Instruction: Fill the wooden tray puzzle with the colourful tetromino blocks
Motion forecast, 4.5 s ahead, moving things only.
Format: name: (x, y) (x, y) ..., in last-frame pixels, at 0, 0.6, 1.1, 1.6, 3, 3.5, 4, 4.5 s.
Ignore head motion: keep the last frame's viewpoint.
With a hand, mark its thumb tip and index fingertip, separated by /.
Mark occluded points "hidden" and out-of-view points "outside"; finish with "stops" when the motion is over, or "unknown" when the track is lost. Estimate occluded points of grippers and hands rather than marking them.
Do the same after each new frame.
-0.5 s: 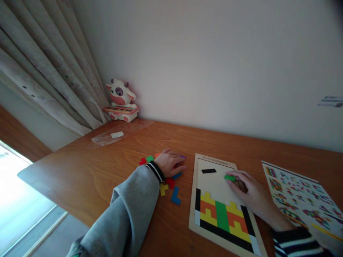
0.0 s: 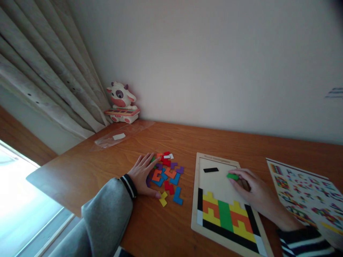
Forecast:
green square block: (233, 176) (232, 177) (236, 174) (235, 174) (234, 175) (237, 174) (250, 179) (252, 179)
orange U-shaped block: (156, 176) (160, 177) (165, 181) (165, 181) (165, 181) (164, 181) (169, 176) hidden
orange U-shaped block: (170, 173) (174, 169) (175, 168) hidden (180, 170) stops
yellow T-shaped block: (163, 198) (171, 192) stops
left hand: (157, 197)/(159, 158) (172, 165)/(172, 156) (174, 164)/(174, 158) (178, 169)/(179, 163) (176, 176)/(179, 171) (162, 192)/(166, 175) (168, 179)/(174, 171) (169, 164)/(172, 161)
right hand: (232, 181)/(229, 175) (232, 180)/(229, 175) (235, 177)/(234, 172) (235, 178)/(233, 172) (234, 178)/(232, 173) (238, 178)/(236, 171) (253, 177)/(249, 175) (189, 174)/(188, 176)

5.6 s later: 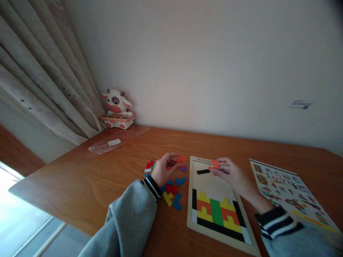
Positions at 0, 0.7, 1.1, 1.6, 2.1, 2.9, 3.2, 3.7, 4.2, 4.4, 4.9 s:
green square block: (239, 178) (239, 178) (239, 178) (239, 178) (239, 178) (238, 177) (235, 174) (213, 191) (214, 196) stops
orange U-shaped block: (181, 160) (201, 185) (201, 186) (203, 190) (206, 193) (202, 192) stops
orange U-shaped block: (215, 164) (224, 192) (223, 195) (223, 194) (223, 195) (225, 198) stops
left hand: (182, 165)/(180, 156) (202, 183)/(204, 182) (202, 184)/(205, 183) (206, 189)/(208, 187) (208, 195)/(214, 194) (207, 196)/(210, 193) (204, 191)/(210, 190) (204, 192)/(209, 194) (204, 191)/(209, 192) (192, 175)/(196, 173) (167, 162)/(166, 156)
right hand: (211, 168)/(215, 164) (225, 187)/(222, 190) (223, 193)/(221, 192) (223, 192)/(221, 191) (224, 192)/(222, 192) (239, 179)/(239, 178) (239, 174)/(239, 175) (215, 189)/(211, 187) (216, 190)/(213, 188) (224, 182)/(221, 182) (233, 175)/(230, 176)

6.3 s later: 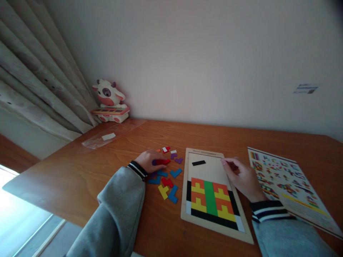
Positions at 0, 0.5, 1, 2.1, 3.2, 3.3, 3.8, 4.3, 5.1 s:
red zigzag block: hidden (167, 155) (176, 152) (189, 162) (191, 167) (192, 168) (189, 161) (192, 172) (192, 174)
red zigzag block: (163, 162) (164, 161) (178, 160) (221, 160) (227, 182) stops
left hand: (166, 166)/(167, 161) (163, 162)/(167, 160) (174, 155)/(173, 153) (190, 164)/(189, 159) (192, 164)/(194, 168) (191, 163)/(193, 171) (191, 164)/(189, 160) (194, 171)/(191, 170) (193, 172)/(190, 173)
right hand: (224, 163)/(222, 162) (224, 163)/(222, 163) (220, 162)/(218, 163) (221, 162)/(219, 160) (223, 175)/(220, 174) (223, 175)/(219, 173) (221, 178)/(220, 175) (223, 171)/(221, 174) (224, 171)/(222, 173)

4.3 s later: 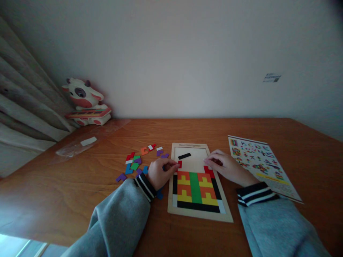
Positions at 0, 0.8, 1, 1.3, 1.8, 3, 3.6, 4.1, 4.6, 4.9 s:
red zigzag block: (153, 146) (153, 146) (153, 146) (153, 146) (153, 146) hidden (153, 151) (155, 153) (184, 169) (187, 164)
black bar block: (184, 156) (184, 156) (184, 156) (185, 156) (194, 166) (193, 159) stops
left hand: (179, 165)/(177, 165) (178, 167)/(176, 168) (176, 164)/(177, 163) (174, 167)/(183, 165) (175, 168)/(183, 167) (156, 153)/(159, 148) (154, 154)/(155, 153) (154, 156)/(157, 150) (182, 173)/(181, 170) (179, 170)/(181, 167)
right hand: (205, 161)/(205, 164) (206, 161)/(206, 164) (206, 158)/(203, 159) (196, 162)/(187, 154) (195, 164)/(191, 161) (200, 155)/(201, 154) (200, 155)/(201, 155) (200, 155)/(201, 155) (186, 172)/(183, 168) (192, 162)/(189, 161)

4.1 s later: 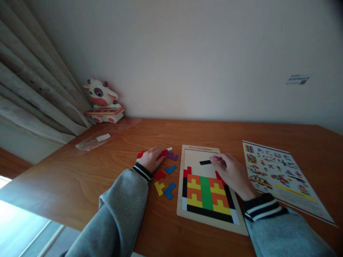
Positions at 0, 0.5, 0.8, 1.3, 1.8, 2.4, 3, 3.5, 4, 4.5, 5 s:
red zigzag block: (165, 153) (195, 172) (198, 167) (197, 172) stops
red zigzag block: (140, 154) (140, 154) (140, 154) (140, 154) (140, 154) (145, 152) (149, 151) (167, 153) (200, 170) (204, 168) (209, 167)
left hand: (164, 156)/(166, 150) (192, 176)/(192, 172) (189, 172)/(192, 169) (191, 179)/(195, 177) (175, 164)/(180, 159) (147, 152)/(146, 156) (152, 150)/(152, 151) (170, 157)/(169, 150) (197, 178)/(198, 167) (198, 170)/(198, 170) (198, 179)/(206, 176)
right hand: (212, 159)/(212, 158) (197, 174)/(194, 170) (203, 165)/(199, 164) (199, 168)/(195, 169) (210, 159)/(208, 159) (209, 160)/(208, 160) (209, 161)/(207, 161) (209, 158)/(207, 157) (203, 166)/(200, 166) (202, 171)/(200, 169) (210, 166)/(208, 166)

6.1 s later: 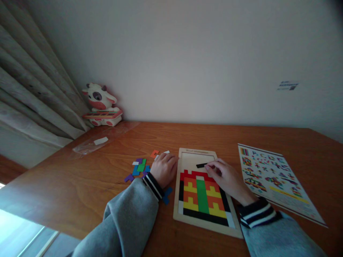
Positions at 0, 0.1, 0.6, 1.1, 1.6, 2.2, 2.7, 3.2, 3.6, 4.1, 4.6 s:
small white block: (157, 158) hidden hidden hidden (195, 173) (199, 177) stops
left hand: (177, 163)/(179, 160) (165, 157)/(167, 157) (163, 160)/(165, 157) (163, 157)/(167, 155) (194, 172)/(197, 172) (194, 184)/(199, 182) (193, 183)/(199, 182) (194, 183)/(200, 183) (190, 177)/(195, 173) (188, 175)/(193, 172) (187, 176)/(192, 174)
right hand: (207, 167)/(205, 170) (207, 167)/(206, 169) (207, 167)/(206, 169) (208, 166)/(207, 168) (197, 175)/(194, 171) (200, 175)/(197, 174) (203, 169)/(200, 170) (209, 164)/(205, 163) (210, 166)/(205, 160) (210, 165)/(206, 166) (210, 165)/(205, 161)

